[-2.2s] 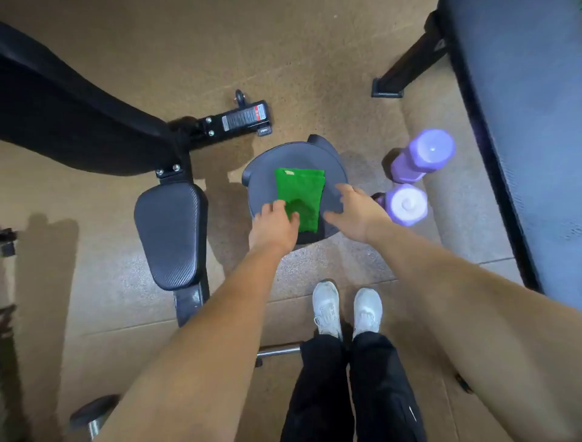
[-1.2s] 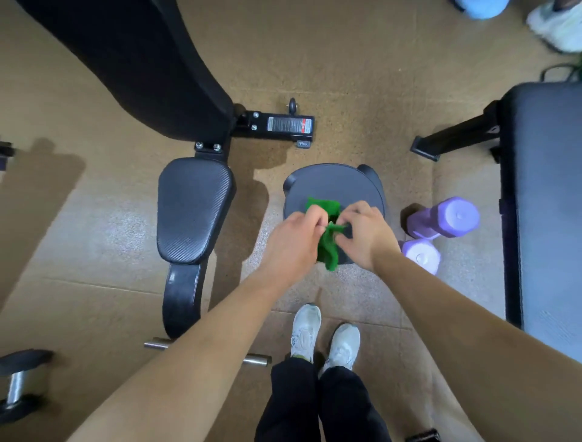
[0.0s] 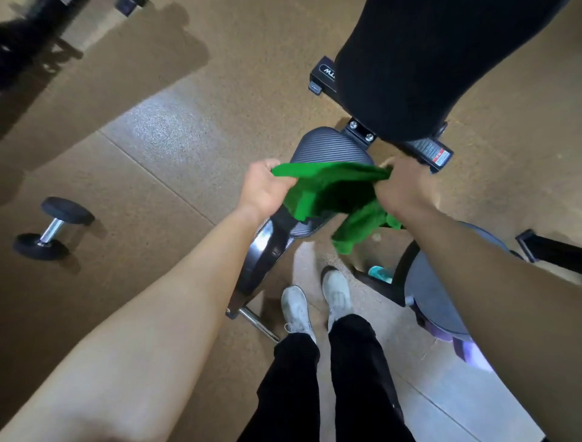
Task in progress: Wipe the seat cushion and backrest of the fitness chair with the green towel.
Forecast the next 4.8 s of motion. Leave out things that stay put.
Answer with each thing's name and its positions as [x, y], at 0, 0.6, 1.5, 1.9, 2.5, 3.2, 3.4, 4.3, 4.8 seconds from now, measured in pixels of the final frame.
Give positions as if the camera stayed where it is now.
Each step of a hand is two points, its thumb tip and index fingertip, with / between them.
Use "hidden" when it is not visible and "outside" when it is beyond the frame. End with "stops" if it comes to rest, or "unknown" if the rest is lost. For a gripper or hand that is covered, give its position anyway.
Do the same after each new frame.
green towel: [336, 194] [324, 177] [327, 165] [304, 193] [324, 182] [348, 164] [340, 163] [344, 164] [330, 190]
left hand: [293, 185]/[289, 183] [306, 225]/[292, 221] [317, 158]/[307, 142] [298, 212]/[287, 192] [317, 204]/[313, 184] [361, 155]/[358, 153] [347, 142]/[343, 141] [357, 158]/[361, 147] [327, 198]/[336, 182]
right hand: [386, 184]/[375, 175] [336, 211]/[337, 201] [330, 151]/[334, 132] [304, 203]/[298, 183] [325, 197]/[329, 176] [367, 158]/[368, 157] [353, 148]/[357, 142] [368, 160]/[372, 149] [337, 196]/[362, 189]

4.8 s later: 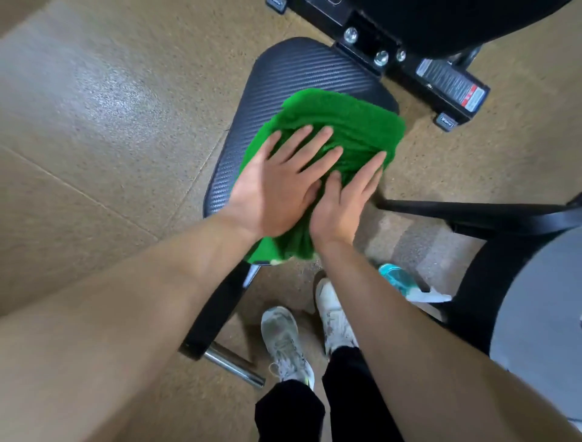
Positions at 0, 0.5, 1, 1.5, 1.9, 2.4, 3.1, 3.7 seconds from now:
green towel: [318, 164] [289, 192] [265, 204] [255, 195] [251, 189] [266, 127] [261, 130] [310, 135]
left hand: [316, 182]/[330, 148] [277, 222]/[292, 194] [228, 242]/[200, 216] [196, 181]/[211, 177] [208, 168]/[222, 163] [222, 118]/[232, 124] [252, 118]/[230, 92] [273, 118]/[279, 111]
right hand: [334, 175]/[379, 156] [306, 214]/[345, 201] [290, 246]/[285, 213] [218, 234]/[204, 182] [209, 183]/[224, 154] [223, 97]/[251, 107] [257, 97]/[255, 66] [322, 89]/[321, 72]

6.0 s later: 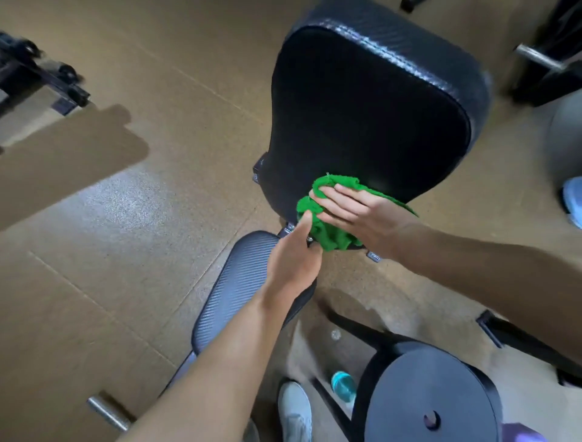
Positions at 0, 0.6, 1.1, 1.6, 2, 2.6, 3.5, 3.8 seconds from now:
green towel: [336, 211] [312, 218] [277, 171] [310, 220] [286, 209] [284, 211] [335, 150] [342, 53]
left hand: [319, 234]/[314, 211] [327, 251]/[313, 219] [285, 214]/[280, 191] [289, 221]/[303, 213] [288, 228]/[293, 215] [275, 211]/[277, 210] [322, 187]/[325, 155] [312, 105]/[320, 41]
right hand: [345, 224]/[312, 201] [324, 236]/[299, 210] [275, 195]/[253, 169] [312, 223]/[285, 202] [292, 232]/[271, 212] [277, 223]/[259, 203] [338, 176]/[322, 136] [365, 79]/[346, 6]

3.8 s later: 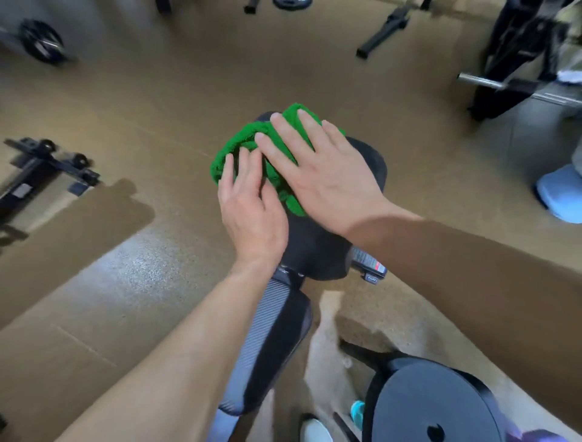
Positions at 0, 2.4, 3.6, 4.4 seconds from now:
green towel: [273, 153] [339, 264] [330, 282] [313, 283]
left hand: [259, 189]/[258, 146] [335, 298]/[350, 283] [318, 283]/[325, 281] [315, 285]/[315, 285]
right hand: [291, 167]/[268, 127] [353, 250]/[349, 240] [348, 271]/[331, 267] [328, 277]/[320, 265]

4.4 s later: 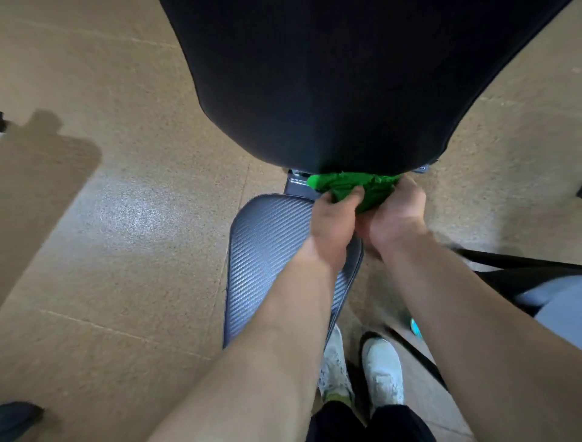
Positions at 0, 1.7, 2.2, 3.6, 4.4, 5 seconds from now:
green towel: [357, 189] [229, 135] [204, 106] hidden hidden hidden
left hand: [364, 192]/[362, 191] [206, 109]/[237, 115] [191, 87]/[223, 106] unknown
right hand: [383, 172]/[363, 156] [274, 172]/[264, 170] [226, 146]/[217, 140] unknown

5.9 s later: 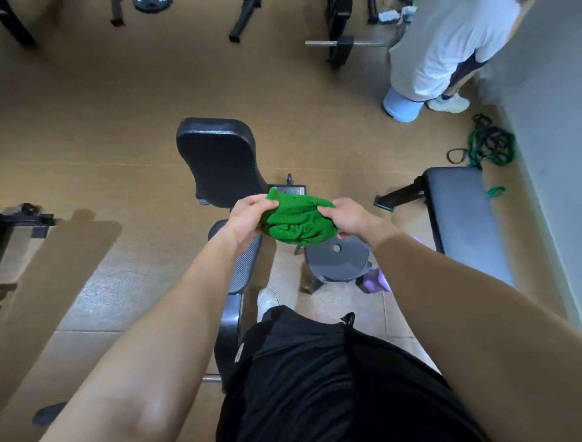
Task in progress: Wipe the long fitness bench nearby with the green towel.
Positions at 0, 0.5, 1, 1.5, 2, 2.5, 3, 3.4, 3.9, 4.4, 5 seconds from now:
green towel: [297, 219] [491, 336] outside outside outside outside outside outside outside [543, 425] [526, 372]
left hand: [280, 204]/[279, 200] [465, 309]/[477, 300] outside outside outside [537, 437]/[535, 421] outside outside outside [548, 430]/[560, 422] [524, 373]/[536, 366]
right hand: [316, 207]/[319, 218] [513, 325]/[507, 336] outside outside outside outside outside outside outside [543, 433]/[561, 436] [522, 376]/[539, 377]

